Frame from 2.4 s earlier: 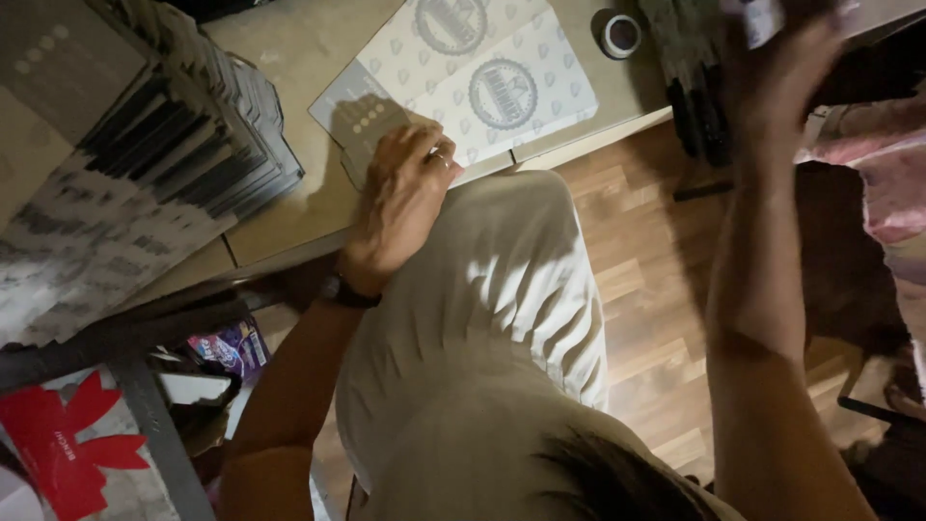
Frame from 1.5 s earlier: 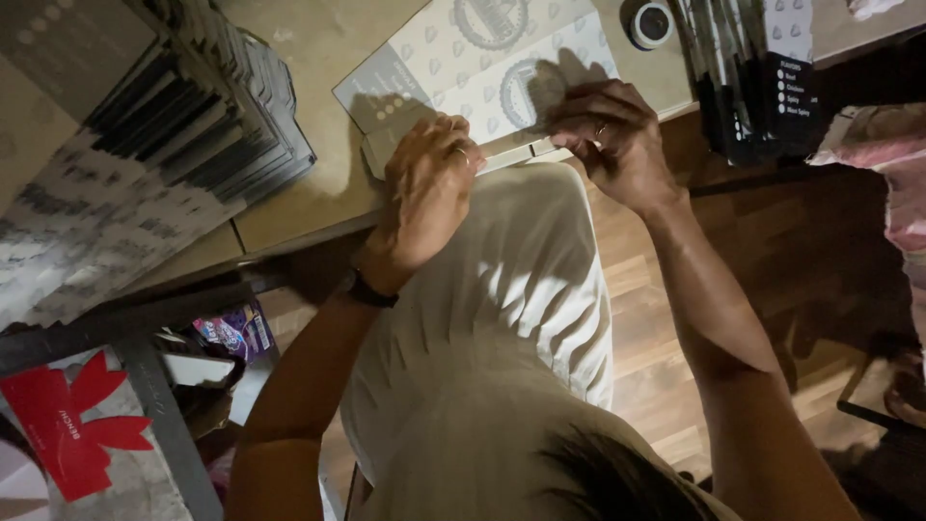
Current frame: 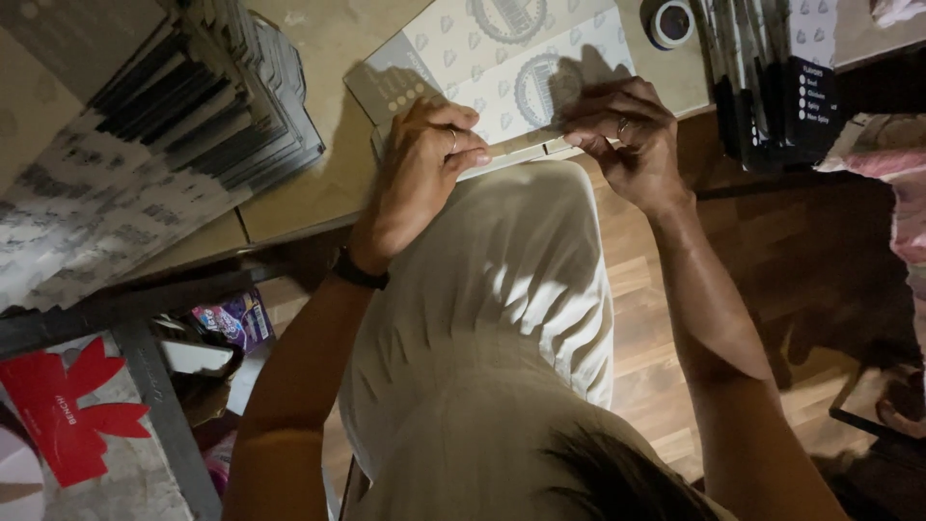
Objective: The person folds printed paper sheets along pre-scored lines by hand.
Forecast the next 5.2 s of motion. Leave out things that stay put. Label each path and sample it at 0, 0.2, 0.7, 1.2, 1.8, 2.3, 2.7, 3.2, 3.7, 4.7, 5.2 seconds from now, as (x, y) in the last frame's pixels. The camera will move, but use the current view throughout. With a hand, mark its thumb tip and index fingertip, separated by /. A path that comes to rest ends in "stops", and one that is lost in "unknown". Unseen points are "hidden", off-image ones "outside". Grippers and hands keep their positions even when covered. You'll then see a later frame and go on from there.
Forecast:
left hand: (487, 163)/(487, 144) (485, 162)/(487, 144) (481, 154)/(481, 146) (486, 164)/(486, 143) (486, 169)/(486, 146) (487, 175)/(486, 149) (494, 180)/(485, 162) (498, 183)/(489, 166) (495, 186)/(487, 166) (487, 163)/(481, 166) (466, 144)/(478, 137)
right hand: (568, 131)/(565, 130) (567, 131)/(565, 130) (565, 133)/(564, 129) (565, 132)/(565, 130) (565, 134)/(566, 129) (538, 149)/(531, 143) (538, 159)/(532, 157) (547, 155)/(537, 146) (541, 158)/(536, 145) (528, 164)/(531, 144) (535, 126)/(535, 125)

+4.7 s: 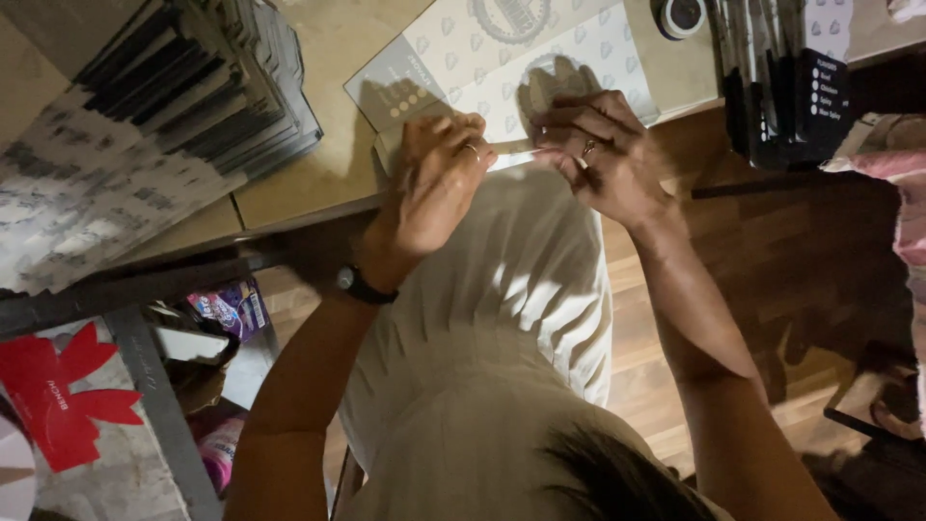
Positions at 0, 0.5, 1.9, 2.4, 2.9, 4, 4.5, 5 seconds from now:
printed shawarma wrapper sheet: (503, 72) (503, 56) (498, 49) (497, 50) (497, 51) (492, 46) (496, 48) (499, 50)
left hand: (489, 154)/(483, 158) (469, 135)/(481, 128) (421, 142)/(401, 151) (430, 149)/(402, 148) (414, 142)/(401, 143) (408, 121)/(391, 145) (451, 135)/(443, 127) (474, 166)/(479, 123)
right hand: (532, 156)/(535, 136) (539, 118)/(540, 116) (481, 128)/(486, 138) (491, 130)/(485, 129) (502, 127)/(488, 128) (476, 121)/(477, 118) (475, 118)/(477, 116) (556, 115)/(555, 111)

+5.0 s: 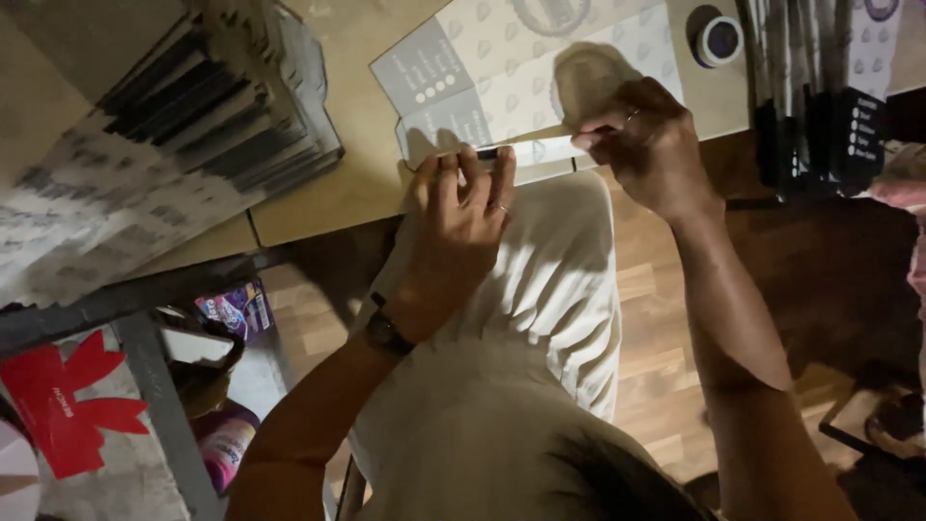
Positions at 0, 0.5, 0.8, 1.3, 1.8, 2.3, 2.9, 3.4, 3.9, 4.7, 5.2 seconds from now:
small round white jar: (719, 41) (719, 41) (719, 41) (719, 41) (725, 37) (587, 138) (642, 136) (629, 140) (498, 147) hidden hidden
left hand: (499, 195)/(505, 152) (484, 168)/(544, 139) (473, 160)/(551, 137) (481, 168)/(546, 139) (486, 162)/(546, 141) (484, 174)/(541, 136) (473, 175)/(539, 135) (512, 186)/(538, 141) (543, 233)/(517, 141) (406, 171)/(398, 147) (403, 174)/(403, 150)
right hand: (581, 140)/(581, 138) (570, 131)/(593, 128) (610, 128)/(624, 131) (619, 127)/(636, 119) (727, 64)/(729, 31) (581, 153)/(585, 132) (639, 147)/(658, 126) (602, 145)/(605, 131) (537, 151)/(533, 98) (571, 155)/(567, 141) (571, 157)/(568, 145)

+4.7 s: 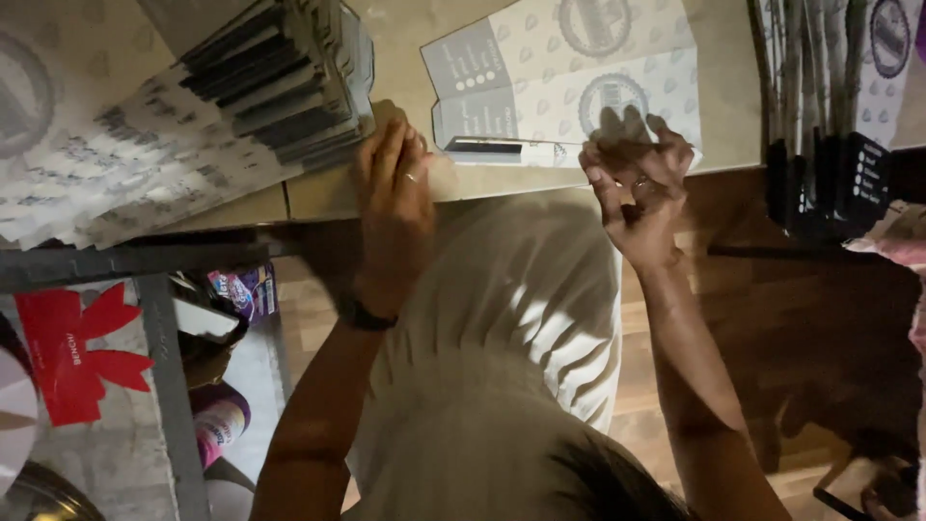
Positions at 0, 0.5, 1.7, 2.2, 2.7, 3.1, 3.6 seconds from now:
printed shawarma wrapper sheet: (564, 84) (566, 84) (579, 80) (758, 41) (568, 73) (565, 62) (558, 71)
left hand: (435, 165)/(430, 143) (430, 170)/(433, 148) (526, 138)/(538, 130) (526, 199)/(538, 164) (547, 211)/(541, 161) (562, 200)/(537, 134) (555, 206)/(538, 130)
right hand: (589, 168)/(587, 155) (589, 171)/(588, 160) (589, 146)/(603, 140) (909, 96)/(878, 58) (561, 142)/(569, 148) (562, 123)/(570, 127) outside

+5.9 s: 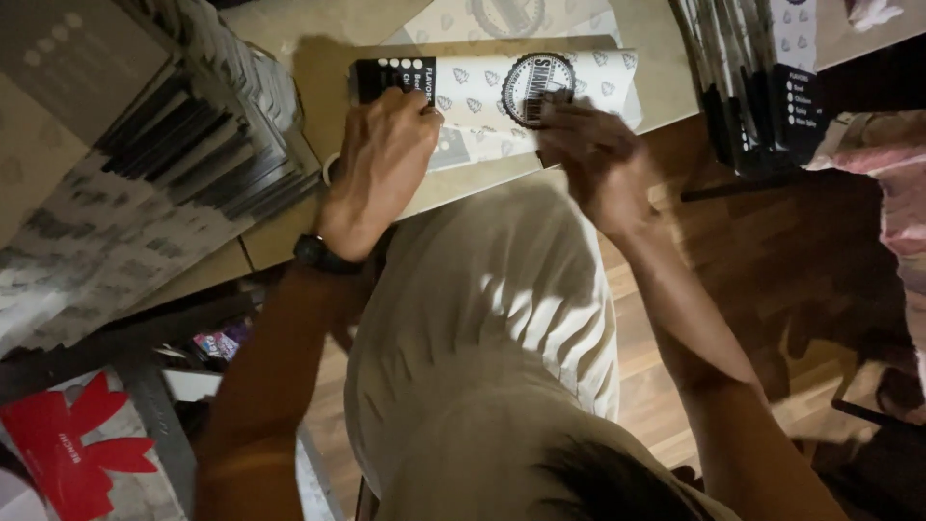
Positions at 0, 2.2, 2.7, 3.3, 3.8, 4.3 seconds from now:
small round white jar: (331, 169) (331, 169) (331, 169) (336, 183) (479, 74) (354, 78)
printed shawarma wrapper sheet: (495, 90) (490, 94) (489, 96) (502, 91) (458, 87) (491, 77)
left hand: (411, 122)/(405, 142) (419, 132)/(414, 142) (502, 154)/(485, 112) (506, 170)/(476, 147) (477, 125)/(495, 110) (484, 141)/(495, 118)
right hand: (550, 137)/(540, 148) (587, 136)/(566, 133) (560, 177)/(556, 140) (344, 212)/(337, 189) (483, 79)/(461, 64) (347, 99)/(339, 78)

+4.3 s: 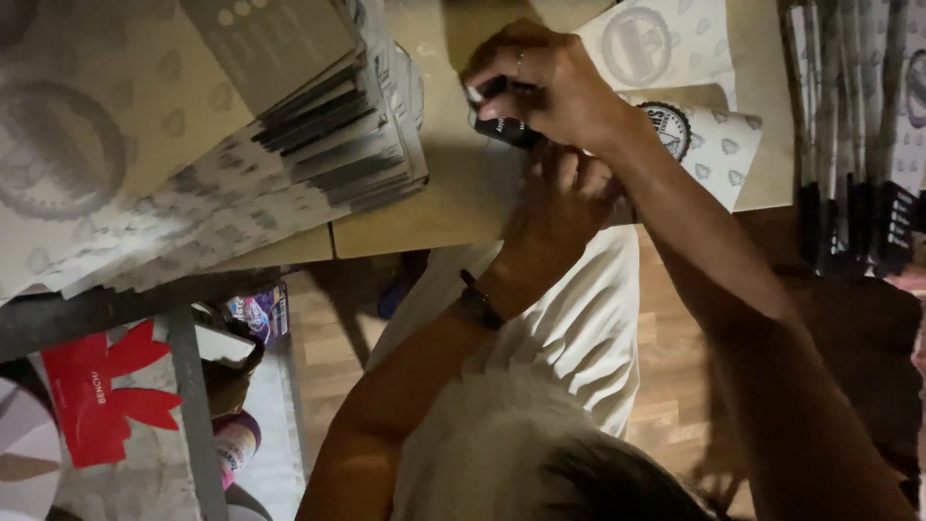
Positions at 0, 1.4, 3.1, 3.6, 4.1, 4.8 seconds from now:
small round white jar: (488, 95) (775, 130) (792, 131) stops
printed shawarma wrapper sheet: (637, 133) (632, 147) outside outside stops
printed shawarma wrapper sheet: (644, 61) hidden (635, 144) (604, 142) (606, 144) (611, 151)
left hand: (594, 185)/(614, 168) (628, 224)/(623, 156) (642, 175)/(668, 141) (580, 228)/(583, 186) (598, 231)/(587, 225) (586, 232)/(567, 228)
right hand: (479, 115)/(482, 94) (762, 124)/(772, 111) outside (733, 221)/(730, 206) (664, 221)/(660, 213) (606, 228)/(600, 222)

